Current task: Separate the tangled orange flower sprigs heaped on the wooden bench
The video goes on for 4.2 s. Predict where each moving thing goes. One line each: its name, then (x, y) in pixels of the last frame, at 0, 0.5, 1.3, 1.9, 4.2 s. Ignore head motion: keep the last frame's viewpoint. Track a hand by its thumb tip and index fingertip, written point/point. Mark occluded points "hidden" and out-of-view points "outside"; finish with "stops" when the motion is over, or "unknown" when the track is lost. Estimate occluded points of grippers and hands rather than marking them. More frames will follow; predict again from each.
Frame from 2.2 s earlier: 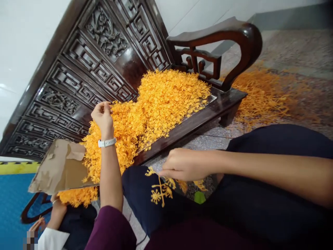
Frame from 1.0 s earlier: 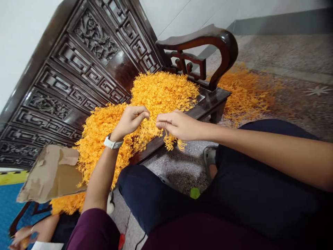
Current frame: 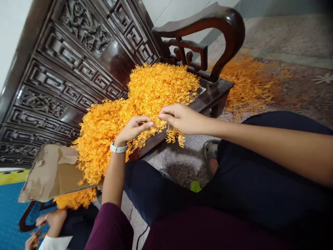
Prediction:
orange flower sprig: (168, 128) (162, 125) (177, 157) (171, 132) (161, 126)
left hand: (150, 125)/(153, 128) (136, 115)/(137, 116) (121, 105)/(133, 102) (147, 122)/(148, 118) (127, 106)/(126, 105)
right hand: (159, 117)/(165, 123) (159, 115)/(163, 122) (163, 147)/(172, 151) (160, 114)/(160, 120) (144, 107)/(144, 114)

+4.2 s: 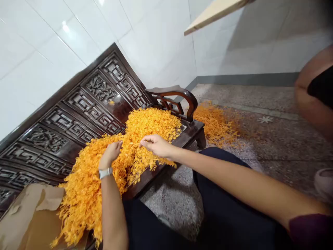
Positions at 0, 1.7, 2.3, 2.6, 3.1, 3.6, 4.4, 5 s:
orange flower sprig: (153, 158) (168, 218) (146, 162) (148, 157) (150, 169) (136, 157) (113, 163) (115, 162)
left hand: (127, 142)/(126, 141) (135, 160)/(132, 156) (140, 160)/(149, 160) (142, 158)/(143, 156) (146, 164)/(153, 169) (138, 156)/(142, 160) (115, 156)/(112, 161) (106, 159)/(112, 161)
right hand: (141, 144)/(140, 149) (165, 229)/(164, 222) (139, 152)/(139, 149) (140, 148)/(144, 145) (142, 158)/(144, 156) (133, 157)/(140, 155) (114, 147)/(124, 153) (122, 144)/(123, 149)

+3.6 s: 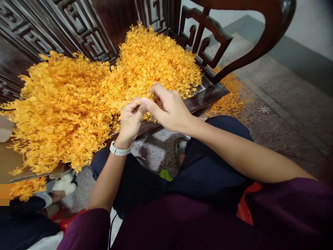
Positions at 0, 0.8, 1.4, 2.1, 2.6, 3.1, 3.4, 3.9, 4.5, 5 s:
orange flower sprig: (142, 103) (95, 100) (97, 101) (117, 102) (107, 107) (110, 91) (118, 90) (136, 102) (136, 107) (91, 109)
left hand: (146, 103)/(146, 110) (98, 90)/(92, 97) (80, 91)/(92, 97) (103, 86)/(111, 96) (92, 90)/(94, 91) (105, 85)/(104, 81) (117, 81)/(118, 78) (125, 91)/(114, 88) (113, 92)/(99, 91) (81, 96)/(67, 97)
right hand: (141, 102)/(150, 102) (100, 66)/(120, 88) (114, 72)/(115, 83) (120, 90)/(127, 103) (169, 224)/(153, 200) (152, 79)/(143, 82) (127, 83)/(129, 86) (141, 79)/(147, 98) (147, 79)/(153, 100) (147, 64)/(138, 70)

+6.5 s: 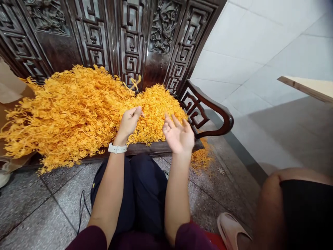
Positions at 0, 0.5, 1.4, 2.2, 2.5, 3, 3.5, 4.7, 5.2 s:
orange flower sprig: (139, 115) (160, 129) (142, 120) (96, 113) (113, 116) (138, 117) (152, 128) (161, 147) (140, 160)
left hand: (143, 108)/(142, 120) (161, 125)/(158, 131) (127, 109)/(124, 113) (90, 107)/(85, 111) (111, 105)/(109, 108) (126, 103)/(127, 117) (153, 121)/(157, 123) unknown
right hand: (179, 131)/(174, 129) (172, 122)/(173, 117) (164, 136)/(162, 137) (219, 164)/(209, 170) (187, 95)/(183, 97) (164, 105)/(157, 106) (189, 105)/(185, 113) (179, 124)/(171, 133) (189, 183)/(180, 181)

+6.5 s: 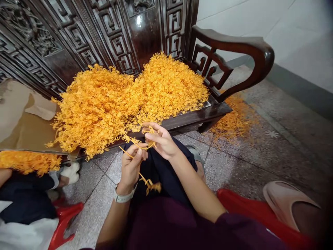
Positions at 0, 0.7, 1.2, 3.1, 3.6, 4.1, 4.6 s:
orange flower sprig: (139, 153) (139, 148) (137, 152) (170, 132) (161, 132) (157, 135) (152, 138)
left hand: (141, 150)/(145, 146) (138, 142)/(140, 144) (131, 143)/(129, 146) (169, 139)/(161, 144) unknown
right hand: (146, 136)/(144, 125) (156, 140)/(148, 137) (151, 136)/(157, 146) (165, 127)/(171, 127) (164, 128)/(165, 136) (164, 142)/(168, 149) (167, 139)/(182, 146)

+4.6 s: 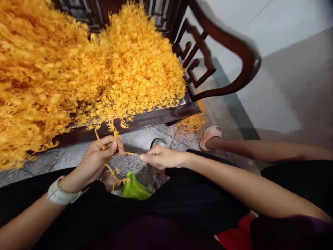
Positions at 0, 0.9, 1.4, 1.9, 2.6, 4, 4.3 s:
orange flower sprig: (116, 151) (75, 160) (53, 143) (35, 128) (101, 139) (100, 145) (105, 140)
left hand: (123, 142)/(121, 148) (69, 143)/(63, 149) unknown
right hand: (140, 155)/(158, 159) (111, 189)/(144, 186) (122, 182)/(141, 181) (159, 210)/(171, 188) (135, 129)/(134, 119) (157, 151)/(166, 147) (159, 140)/(144, 149)

